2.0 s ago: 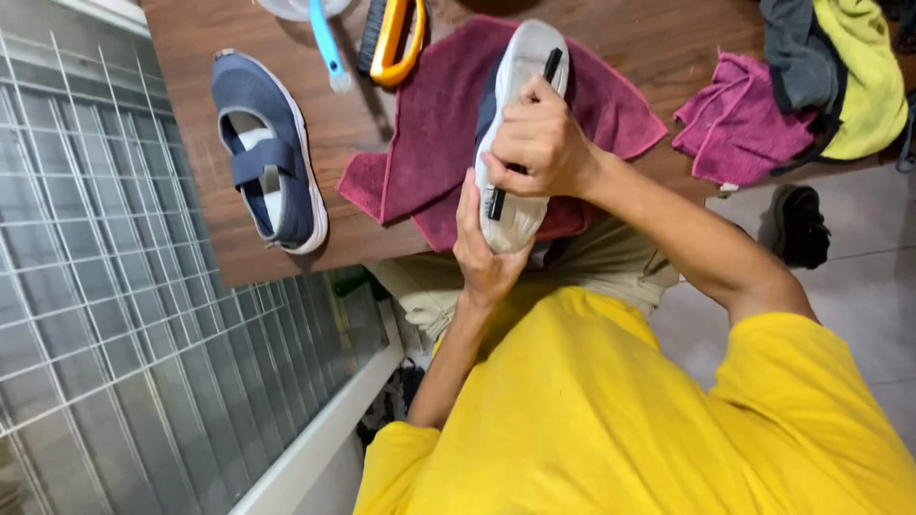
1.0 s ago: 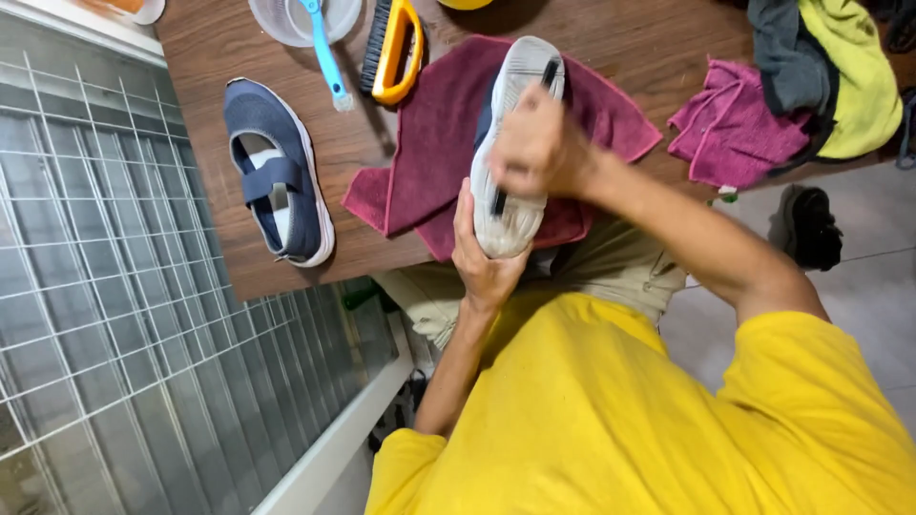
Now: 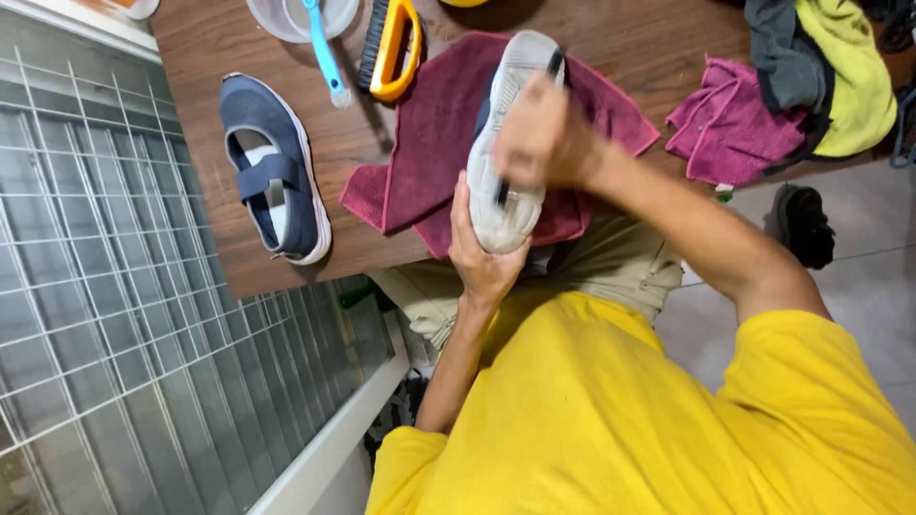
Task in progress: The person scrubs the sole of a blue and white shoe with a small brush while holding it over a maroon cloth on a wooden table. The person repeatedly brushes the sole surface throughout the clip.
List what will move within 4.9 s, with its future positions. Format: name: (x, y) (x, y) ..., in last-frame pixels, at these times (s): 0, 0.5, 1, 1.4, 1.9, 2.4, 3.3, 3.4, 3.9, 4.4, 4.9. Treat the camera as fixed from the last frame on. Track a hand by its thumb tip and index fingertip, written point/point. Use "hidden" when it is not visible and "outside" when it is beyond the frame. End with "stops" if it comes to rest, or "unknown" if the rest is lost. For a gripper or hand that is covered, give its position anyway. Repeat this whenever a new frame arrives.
small black brush: (530, 127) (535, 128) (544, 113) (561, 81) (561, 91) (562, 80) (561, 86) (554, 104) (554, 97) (552, 95) (552, 82)
right hand: (501, 140)/(524, 157) (509, 139)/(526, 159) (519, 119)/(531, 141) (523, 102)/(543, 124) (517, 118)/(541, 128) (519, 109)/(537, 123) (515, 109)/(544, 123) (516, 109)/(542, 126) (514, 106)/(539, 126) stops

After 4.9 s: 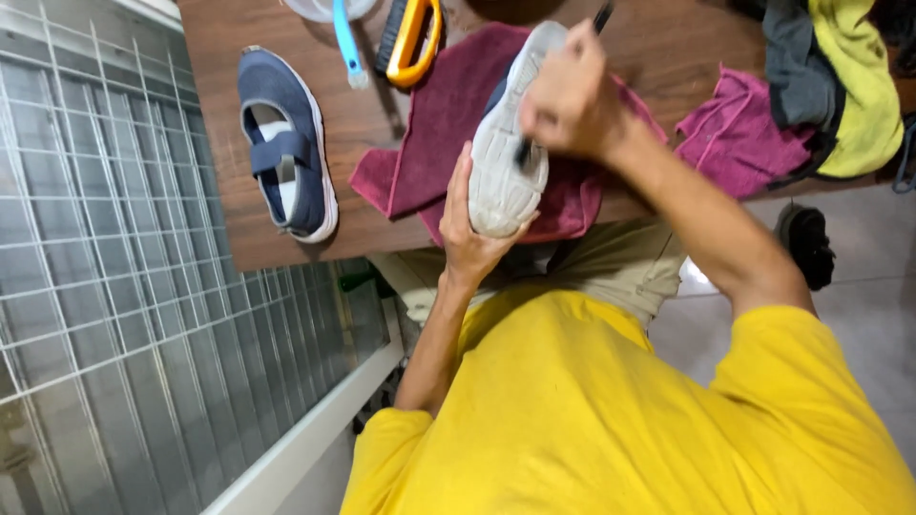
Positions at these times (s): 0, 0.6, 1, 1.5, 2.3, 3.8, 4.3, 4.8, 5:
small black brush: (564, 83) (544, 128) (573, 74) (575, 75) (561, 93) (584, 75) (572, 68) (563, 81) (547, 110)
left hand: (533, 215)/(465, 164) (532, 217)/(464, 168) (531, 212)/(465, 164) (534, 214)/(468, 166) (532, 212)/(470, 167) (527, 207)/(460, 159) (521, 206)/(453, 156) stops
right hand: (520, 104)/(547, 124) (521, 127)/(542, 144) (530, 90)/(556, 110) (532, 89)/(553, 109) (520, 95)/(545, 119) (544, 93)/(563, 115) (534, 92)/(546, 113) (523, 103)/(545, 121) (517, 116)/(536, 134)

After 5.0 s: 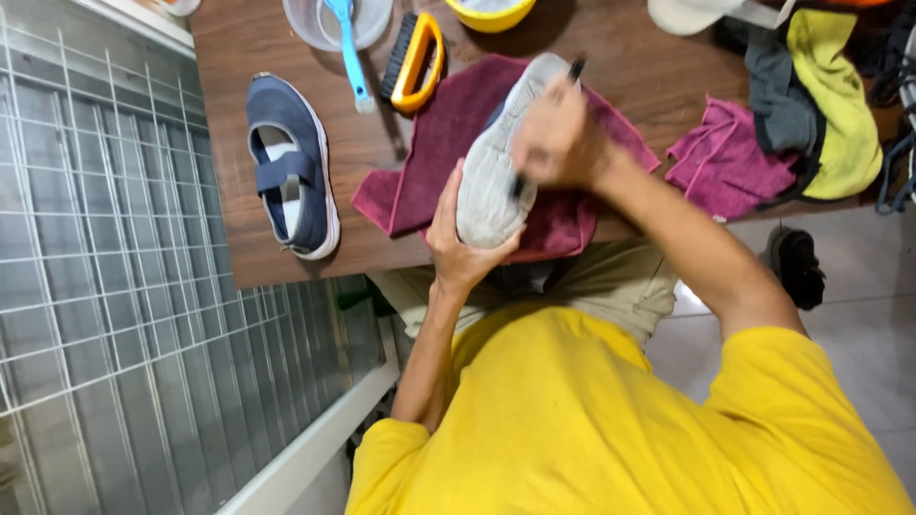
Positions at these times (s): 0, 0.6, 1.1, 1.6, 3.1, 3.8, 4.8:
small black brush: (547, 129) (566, 94) (568, 97) (559, 108) (547, 137) (537, 152) (537, 138)
right hand: (519, 135)/(536, 152) (529, 113)/(548, 129) (529, 116)/(551, 134) (520, 130)/(542, 139) (515, 151)/(537, 160) (525, 141)/(541, 157) (512, 136)/(536, 152)

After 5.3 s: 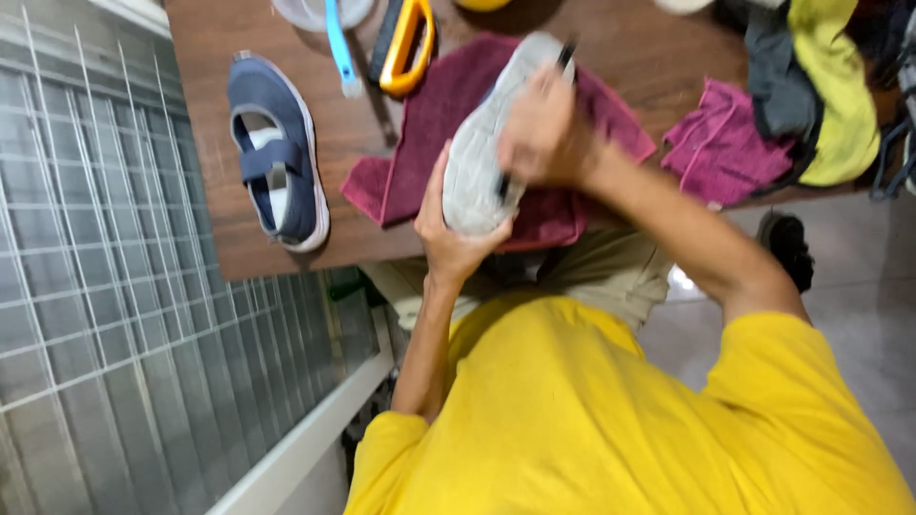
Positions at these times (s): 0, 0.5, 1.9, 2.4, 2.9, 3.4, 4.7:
small black brush: (535, 120) (556, 104) (536, 99) (547, 103) (558, 100) (562, 101) (575, 97)
left hand: (510, 205)/(444, 151) (510, 204)/(443, 149) (502, 207)/(432, 150) (502, 204)/(431, 147) (507, 205)/(435, 151) (504, 207)/(434, 152) (501, 207)/(424, 159)
right hand: (505, 114)/(534, 130) (520, 110)/(546, 127) (503, 115)/(528, 131) (514, 118)/(533, 136) (518, 118)/(539, 129) (525, 116)/(545, 136) (536, 108)/(556, 132)

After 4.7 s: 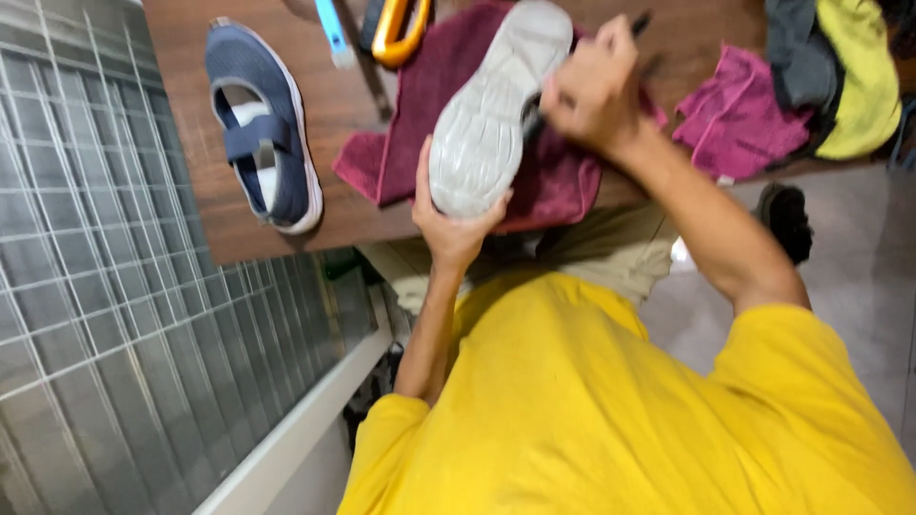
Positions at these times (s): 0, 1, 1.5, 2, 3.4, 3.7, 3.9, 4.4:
small black brush: (587, 77) hidden hidden hidden (557, 107) (572, 82) (562, 94) (563, 87)
right hand: (545, 89)/(566, 115) outside/(582, 17) unknown

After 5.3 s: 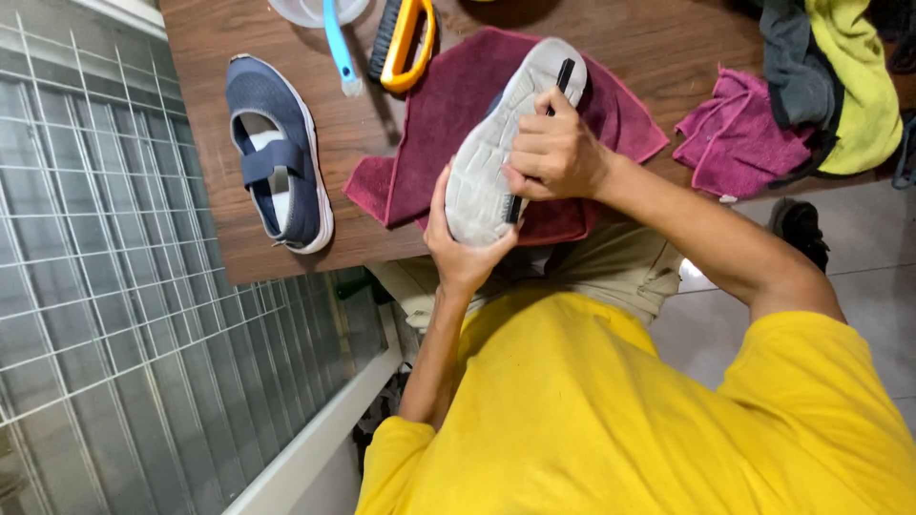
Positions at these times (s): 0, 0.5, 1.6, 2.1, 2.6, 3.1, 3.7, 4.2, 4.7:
blue shoe with white sole: (510, 143) (513, 142) (517, 144) (520, 149) (526, 151) (531, 161) (522, 169) (496, 169) (494, 158)
small black brush: (540, 142) (543, 137) (579, 88) (568, 104) (565, 95) (611, 111) (586, 151) (599, 130) (580, 138)
left hand: (517, 218)/(444, 167) (510, 217)/(448, 167) (532, 217)/(464, 175) (538, 222)/(471, 183) (544, 225)/(481, 189) (547, 243)/(481, 200) (484, 153)/(521, 150) (453, 179)/(477, 149) (501, 198)/(463, 180)
right hand: (528, 135)/(543, 147) (523, 137)/(540, 154) (541, 121)/(560, 135) (526, 126)/(552, 145) (536, 109)/(554, 133) (582, 81)/(604, 125) (549, 141)/(541, 156) (557, 128)/(584, 148) (545, 147)/(566, 167)

